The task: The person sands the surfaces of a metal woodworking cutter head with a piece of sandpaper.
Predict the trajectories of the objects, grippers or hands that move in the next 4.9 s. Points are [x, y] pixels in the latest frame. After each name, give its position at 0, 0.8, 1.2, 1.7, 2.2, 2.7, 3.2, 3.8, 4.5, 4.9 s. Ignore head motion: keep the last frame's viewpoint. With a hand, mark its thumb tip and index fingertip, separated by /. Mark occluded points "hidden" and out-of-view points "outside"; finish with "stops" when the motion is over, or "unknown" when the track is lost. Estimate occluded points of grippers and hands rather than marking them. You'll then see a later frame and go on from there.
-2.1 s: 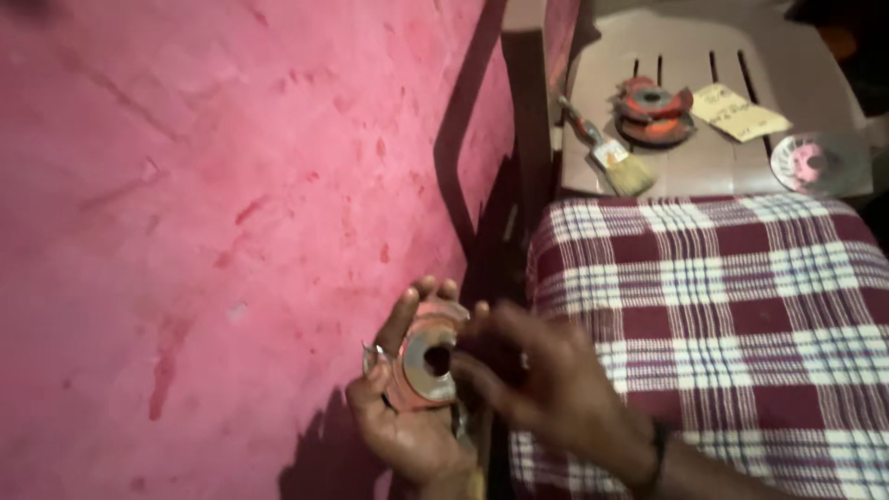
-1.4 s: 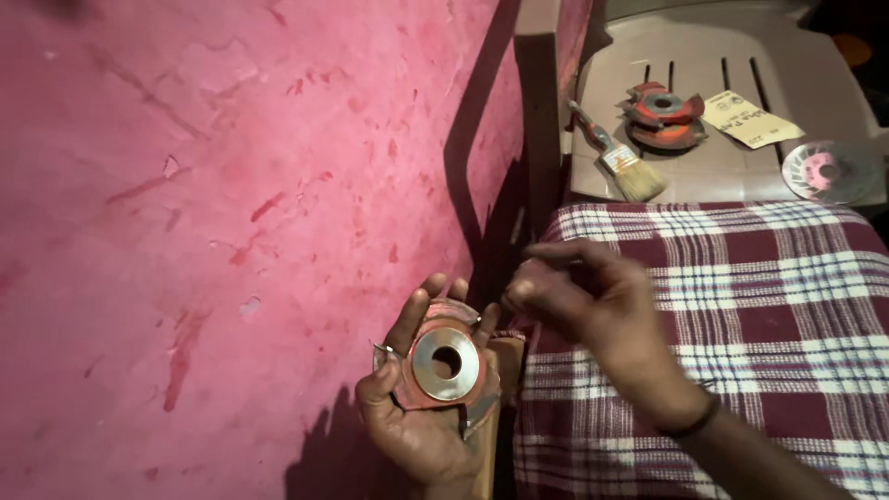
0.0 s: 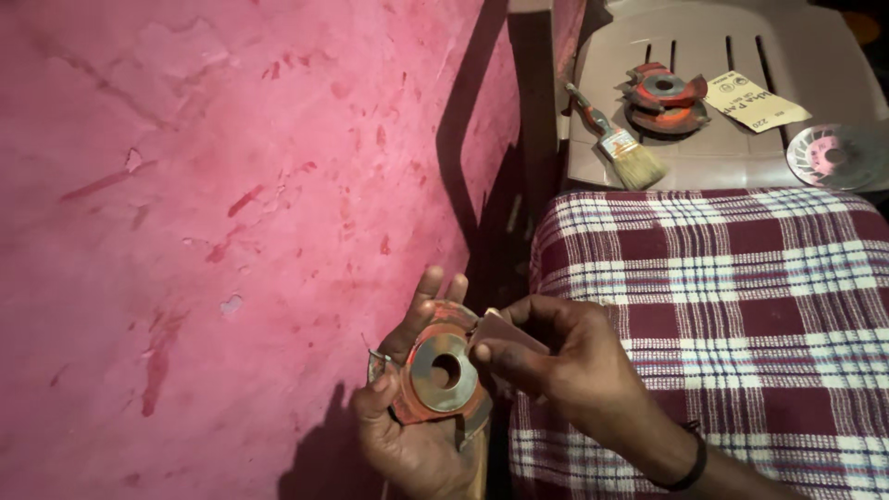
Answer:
small folded brown sandpaper: [506, 340] [486, 351] [483, 362] [465, 343] [480, 350] [476, 349] [475, 347] [481, 353] [477, 332] [478, 336]
right hand: [478, 349]/[481, 340] [478, 363]/[482, 345] [466, 366]/[466, 344] [461, 359]/[455, 331] [468, 362]/[467, 342] [465, 360]/[459, 339] [467, 363]/[460, 335] [469, 360]/[466, 338] [471, 346]/[468, 320] [477, 352]/[469, 320]

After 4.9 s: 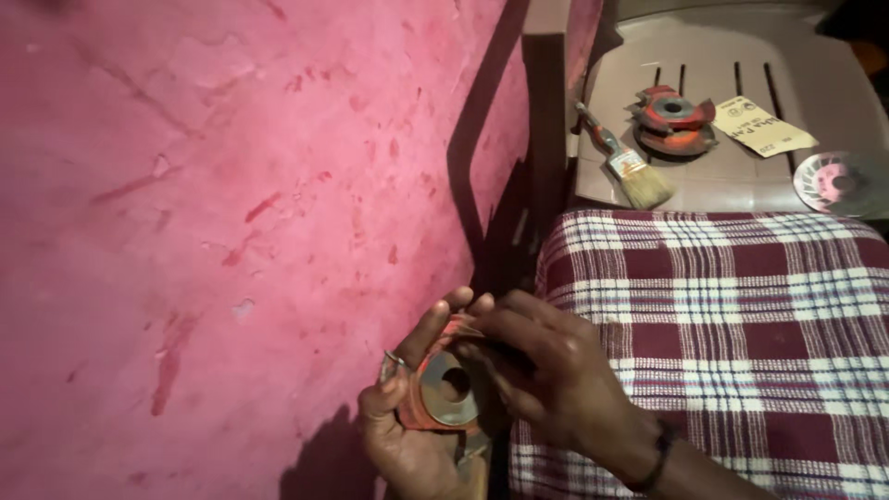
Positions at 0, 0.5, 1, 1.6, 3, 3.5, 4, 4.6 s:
small folded brown sandpaper: [486, 346] [496, 355] [489, 371] [471, 348] [483, 396] [485, 344] [487, 393] [485, 391]
right hand: [484, 362]/[478, 330] [478, 364]/[481, 342] [481, 377]/[469, 345] [474, 369]/[466, 338] [476, 391]/[473, 368] [485, 373]/[482, 351] [481, 391]/[478, 368] [479, 385]/[480, 366]

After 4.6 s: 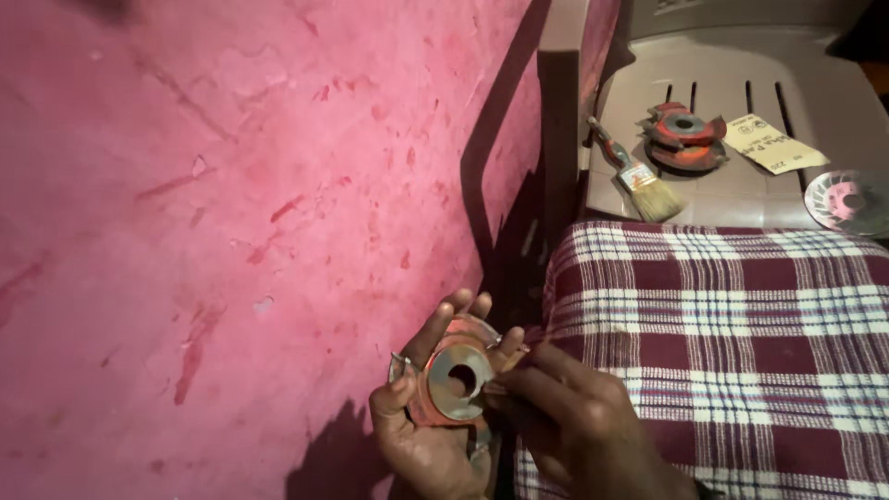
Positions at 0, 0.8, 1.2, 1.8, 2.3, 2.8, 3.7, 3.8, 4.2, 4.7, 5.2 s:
small folded brown sandpaper: [497, 390] [495, 348] [502, 362] [498, 355] [500, 383] [495, 353] [503, 356] [507, 348] [502, 381] [486, 347] [504, 373]
right hand: [492, 385]/[493, 366] [495, 377]/[490, 357] [502, 381]/[493, 360] [501, 376]/[495, 354] [499, 378]/[491, 355] [498, 378]/[490, 355] [496, 364]/[494, 347] [502, 362]/[501, 347] [500, 373]/[491, 349] [494, 370]/[485, 346] [497, 365]/[492, 350]

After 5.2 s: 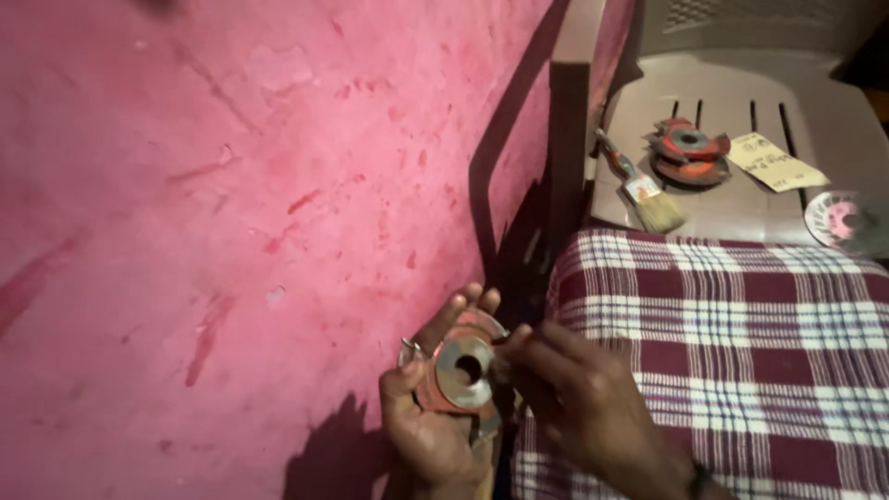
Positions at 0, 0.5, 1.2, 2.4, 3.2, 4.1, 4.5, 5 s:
red metal cutter head: [465, 369] [465, 364] [462, 370] [452, 375] [456, 375] [456, 377] [462, 378] [449, 379]
small folded brown sandpaper: [510, 371] [504, 328] [604, 309] hidden [566, 329] [479, 392] [476, 405] [451, 361]
left hand: [405, 356]/[457, 293] [408, 355]/[460, 290] [397, 354]/[445, 297] [372, 368]/[427, 303] [378, 351]/[453, 299] [387, 346]/[465, 304] [397, 351]/[472, 303] [405, 351]/[473, 307]
right hand: [502, 363]/[498, 347] [506, 331]/[504, 315] [600, 284]/[595, 291] [539, 373]/[498, 399] [561, 332]/[544, 328] [476, 412]/[477, 387] [467, 423]/[456, 396] [464, 383]/[457, 357]

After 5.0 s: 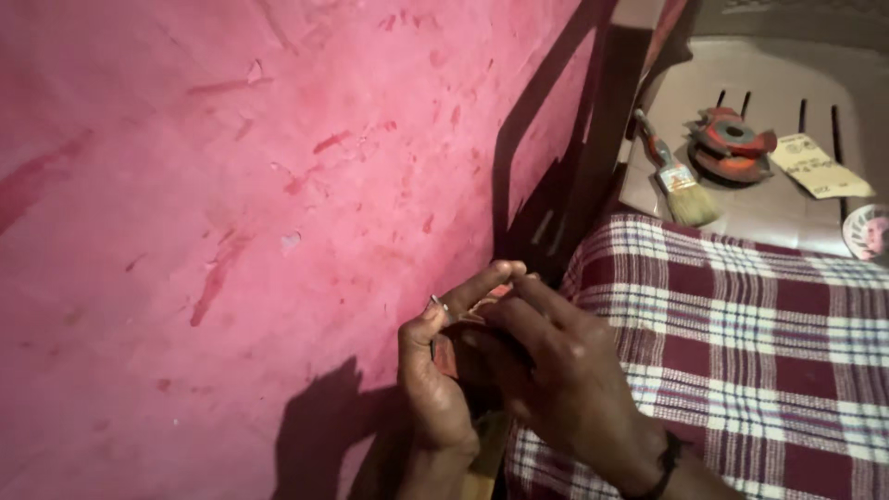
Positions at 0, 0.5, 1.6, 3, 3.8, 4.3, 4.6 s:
red metal cutter head: [475, 342] [494, 342] [481, 338] [491, 333] [481, 337] [488, 334] [492, 334]
small folded brown sandpaper: [479, 324] [507, 360] [489, 314] [490, 349] [494, 311] [495, 334] [496, 345]
right hand: [490, 348]/[487, 320] [491, 368]/[501, 355] [502, 334]/[495, 302] [485, 361]/[487, 331] [497, 329]/[492, 306] [491, 352]/[489, 315] [492, 363]/[496, 322]

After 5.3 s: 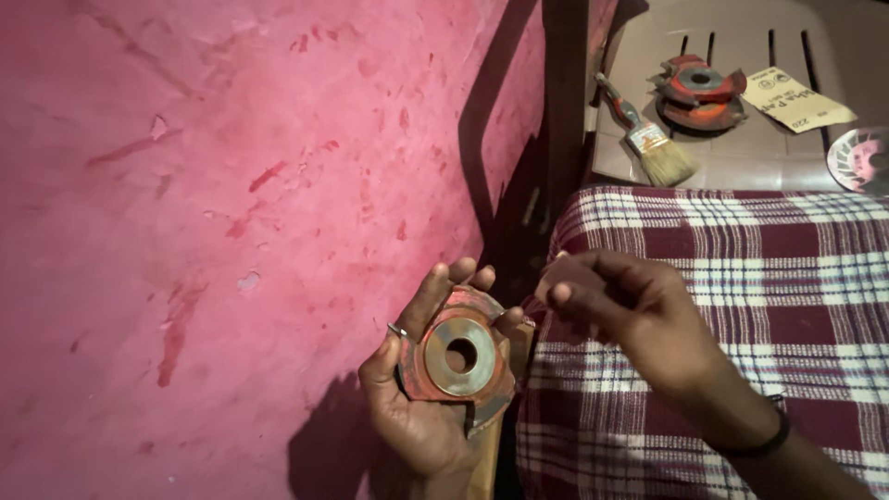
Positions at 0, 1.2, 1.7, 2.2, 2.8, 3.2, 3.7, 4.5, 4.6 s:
small folded brown sandpaper: [569, 283] [530, 331] [518, 342] [478, 357] [465, 359] [465, 358] [472, 350] [472, 360] [467, 358]
left hand: [383, 335]/[442, 266] [391, 335]/[445, 268] [397, 346]/[447, 269] [399, 344]/[459, 268] [399, 337]/[462, 271] [394, 331]/[458, 268] [403, 333]/[476, 275] stops
right hand: [565, 289]/[548, 287] [522, 340]/[504, 331] [503, 360]/[498, 347] [478, 379]/[489, 355] [484, 386]/[469, 361] [474, 385]/[455, 353] [475, 366]/[461, 340] [469, 382]/[460, 352] [454, 378]/[460, 352]

